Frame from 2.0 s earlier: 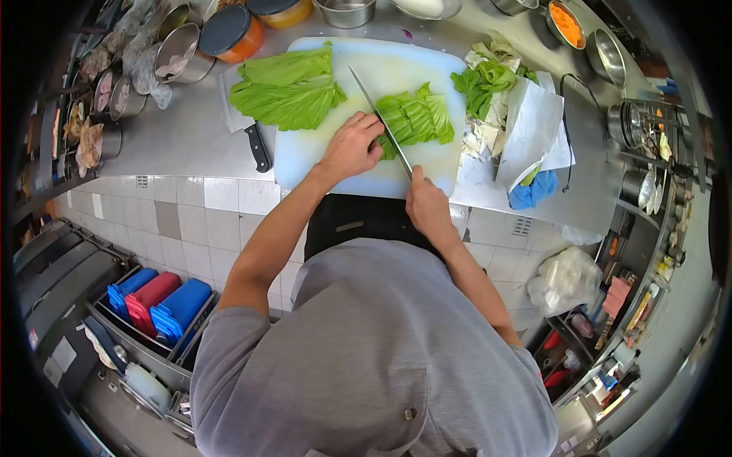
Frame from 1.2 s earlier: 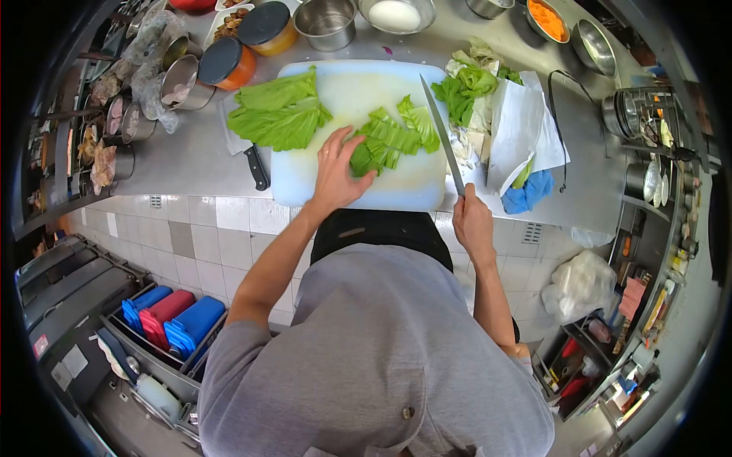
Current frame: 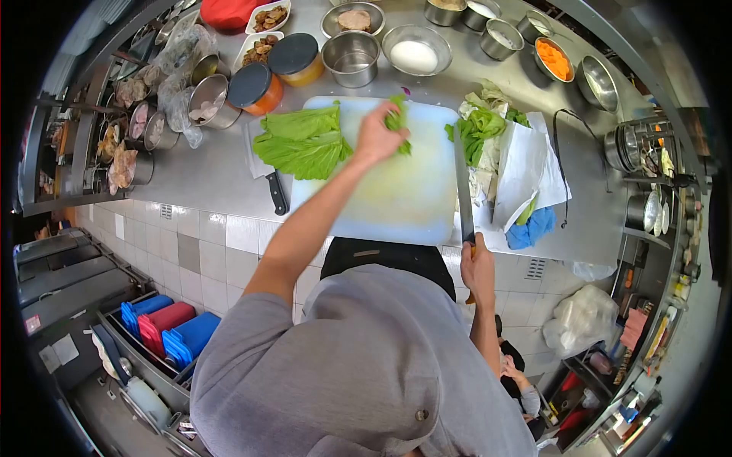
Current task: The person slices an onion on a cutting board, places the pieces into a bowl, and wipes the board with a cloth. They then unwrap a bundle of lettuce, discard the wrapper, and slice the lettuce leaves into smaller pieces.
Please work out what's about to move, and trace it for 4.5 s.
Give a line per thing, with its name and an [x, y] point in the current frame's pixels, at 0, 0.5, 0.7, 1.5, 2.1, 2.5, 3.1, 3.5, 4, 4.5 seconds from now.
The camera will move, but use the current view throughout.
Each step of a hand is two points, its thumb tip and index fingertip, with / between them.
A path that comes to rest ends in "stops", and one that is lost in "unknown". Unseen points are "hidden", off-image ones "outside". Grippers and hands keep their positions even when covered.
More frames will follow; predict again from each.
long kitchen knife with orange handle: [463, 192] [459, 201] [453, 200] [441, 199] [471, 194] [477, 190] [444, 192] [485, 186] [418, 188] [425, 179]
bunch of sliced lettuce pieces: [398, 119] [356, 52] [350, 57] stops
long lettuce leaf: [300, 123] [300, 123] [300, 123] [289, 118] [393, 130] [417, 188] [411, 182] [423, 170] [409, 160] [400, 161]
left hand: [404, 130]/[397, 113] [356, 60]/[353, 48] [331, 52]/[328, 44] [285, 92]/[277, 96] [348, 81]/[356, 81] [386, 161]/[390, 143] [373, 199]/[368, 186] [386, 170]/[382, 165] [402, 174]/[398, 181] [403, 182]/[397, 184]
right hand: [467, 243]/[471, 244] [463, 250]/[467, 252] [461, 252]/[466, 254] [456, 247]/[461, 245] [469, 248]/[473, 249] [477, 243]/[482, 246] [456, 239]/[461, 237] [478, 233]/[482, 236] [439, 244]/[444, 242] [440, 230]/[446, 228]

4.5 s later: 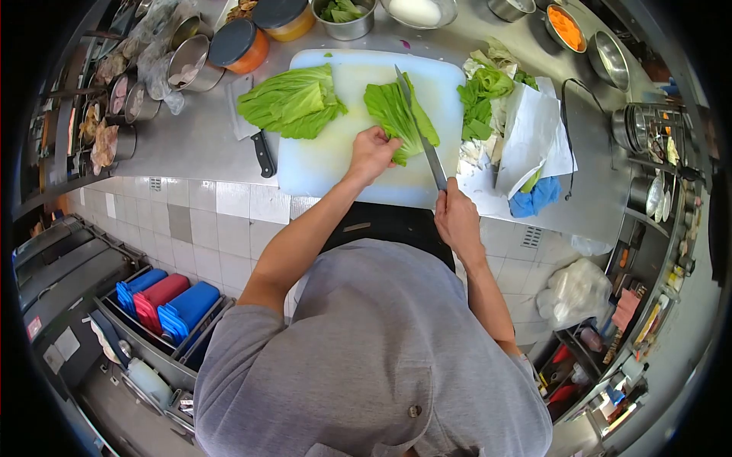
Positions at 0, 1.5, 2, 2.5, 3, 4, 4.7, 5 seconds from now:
long kitchen knife with orange handle: [426, 137] [416, 121] [456, 119] [492, 150] [492, 154] [440, 124] [437, 104] [420, 121]
long lettuce leaf: [399, 117] [405, 115] [370, 117] [441, 110] [434, 107] [413, 114] stops
left hand: [401, 139]/[394, 142] [403, 140]/[399, 141] [385, 132]/[382, 127] [435, 133]/[416, 118] [407, 148]/[419, 140] [377, 141]/[381, 132] stops
right hand: [441, 193]/[448, 192] [428, 172]/[435, 166] [458, 170]/[464, 169] [484, 200]/[489, 201] [490, 208]/[495, 207] [469, 181]/[474, 176] [462, 168]/[468, 167] [449, 172]/[453, 167]

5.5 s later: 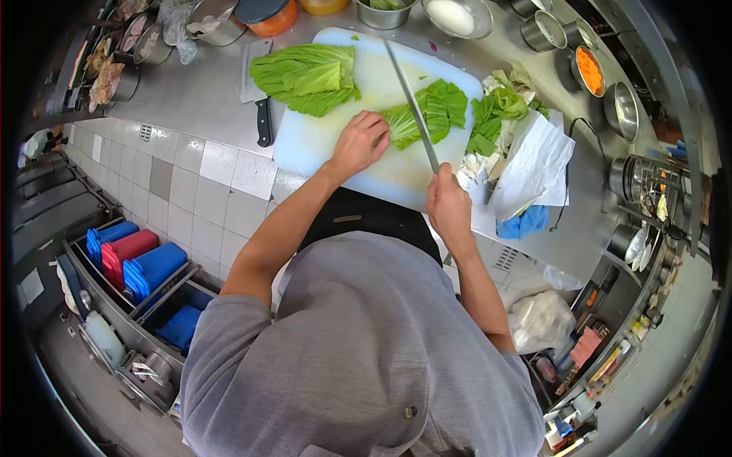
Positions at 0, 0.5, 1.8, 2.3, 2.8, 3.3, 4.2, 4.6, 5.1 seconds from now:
long kitchen knife with orange handle: [417, 118] [480, 134] [458, 153] [457, 153] [455, 156] [455, 146] [456, 159] [474, 149] [434, 133]
long lettuce leaf: [424, 114] [426, 115] outside outside stops
small lettuce leaf: [319, 77] [319, 77] [319, 77] [319, 77] [319, 77] [327, 74] [334, 76] [421, 108] [422, 109]
left hand: [386, 135]/[386, 130] [389, 144]/[389, 108] outside outside [346, 34]/[345, 23] [326, 94]/[330, 55] [324, 71]/[325, 60] [406, 110]/[397, 118] [408, 113]/[396, 122]
right hand: [434, 183]/[440, 177] [476, 179]/[483, 171] [452, 205]/[457, 202] [451, 205]/[455, 203] [454, 210]/[458, 211] [464, 200]/[469, 199] [461, 211]/[466, 211] [468, 200]/[473, 202] [439, 190]/[445, 186]

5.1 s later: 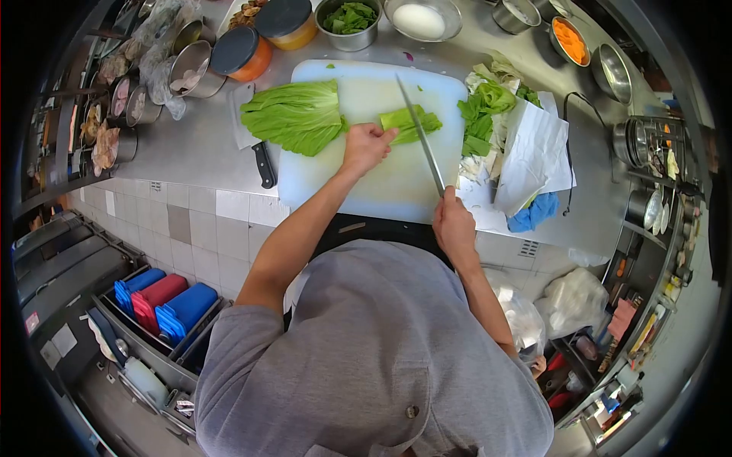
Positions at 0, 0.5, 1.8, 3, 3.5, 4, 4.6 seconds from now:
long kitchen knife with orange handle: [426, 145] [418, 134] [416, 138] [466, 159] [453, 160] [459, 161] [457, 172]
small lettuce leaf: [409, 123] [409, 121] [412, 119] [381, 48] [352, 17] hidden hidden
broad lettuce leaf: [294, 117] [294, 117] [294, 117] [294, 117] [294, 117] [278, 132] [334, 43]
left hand: [396, 130]/[387, 142] [385, 134]/[384, 142] [384, 133]/[383, 127] [392, 47]/[387, 45] [342, 8]/[337, 7] [302, 110]/[322, 100] [274, 22]/[285, 18]
right hand: [441, 201]/[446, 196] [436, 193]/[442, 189] [450, 192]/[455, 189] [465, 210]/[470, 214] [460, 218]/[464, 222] [465, 212]/[469, 214] [460, 216]/[464, 213]

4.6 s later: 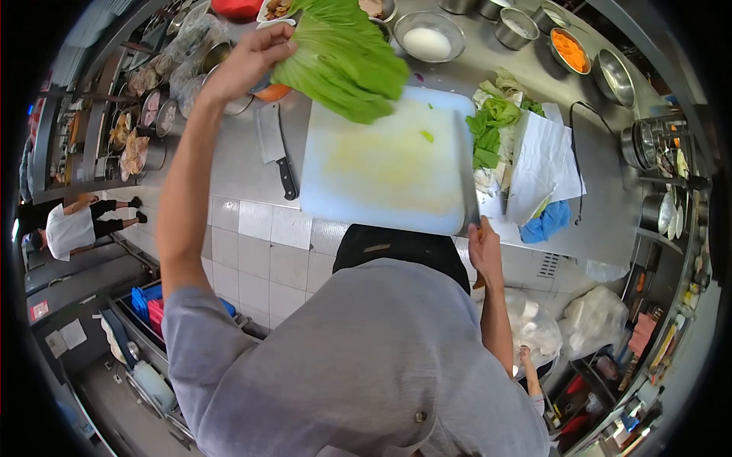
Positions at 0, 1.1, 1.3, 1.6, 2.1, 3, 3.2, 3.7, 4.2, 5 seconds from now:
long kitchen knife with orange handle: [468, 183] [468, 155] [457, 156] [454, 164] [427, 149] [466, 136] [462, 144] [396, 166] [379, 154] [475, 153]
broad lettuce leaf: [345, 59] [359, 156] [356, 149] [362, 161] [349, 164] [327, 179] [351, 178] [363, 169] [347, 170] [376, 147]
left hand: [297, 44]/[306, 41] [341, 171]/[338, 157] [345, 160]/[341, 133] [344, 138]/[355, 120] [333, 161]/[329, 148] [326, 167]/[317, 149] [345, 156]/[339, 142] [353, 155]/[352, 148] [354, 157]/[354, 147] [362, 120]/[362, 110]
right hand: [472, 225]/[476, 223] [469, 198]/[475, 193] [469, 205]/[474, 205] [465, 216]/[470, 217] [453, 199]/[458, 198] [472, 180]/[474, 173] [471, 197]/[474, 193] [441, 207]/[442, 198] [424, 191]/[423, 180] [486, 209]/[491, 204]

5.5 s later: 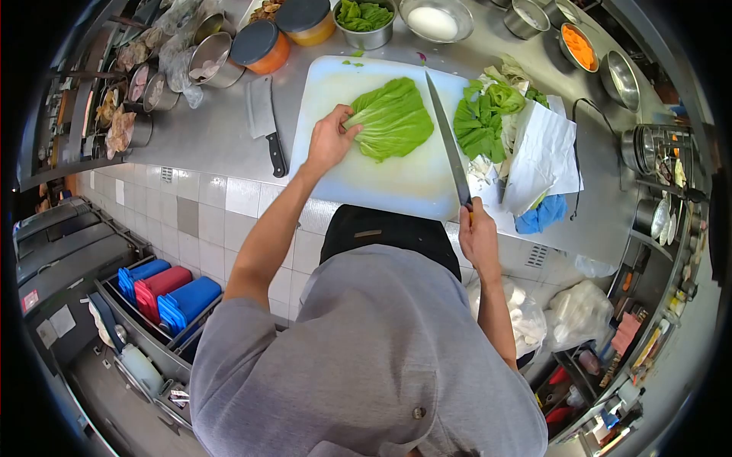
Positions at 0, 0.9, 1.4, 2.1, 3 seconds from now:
long kitchen knife with orange handle: [451, 149] [396, 112] [390, 132] [376, 142] [396, 152]
broad lettuce leaf: [390, 119] [377, 119] [377, 118] [375, 116] [363, 122]
left hand: [359, 128]/[352, 115] [347, 128]/[341, 126] [344, 133]/[339, 128] [340, 135]/[335, 134] [386, 148]/[363, 98]
right hand: [464, 210]/[470, 209] [427, 153]/[430, 144] [430, 174]/[431, 164] [417, 183]/[420, 175] [422, 191]/[425, 183]

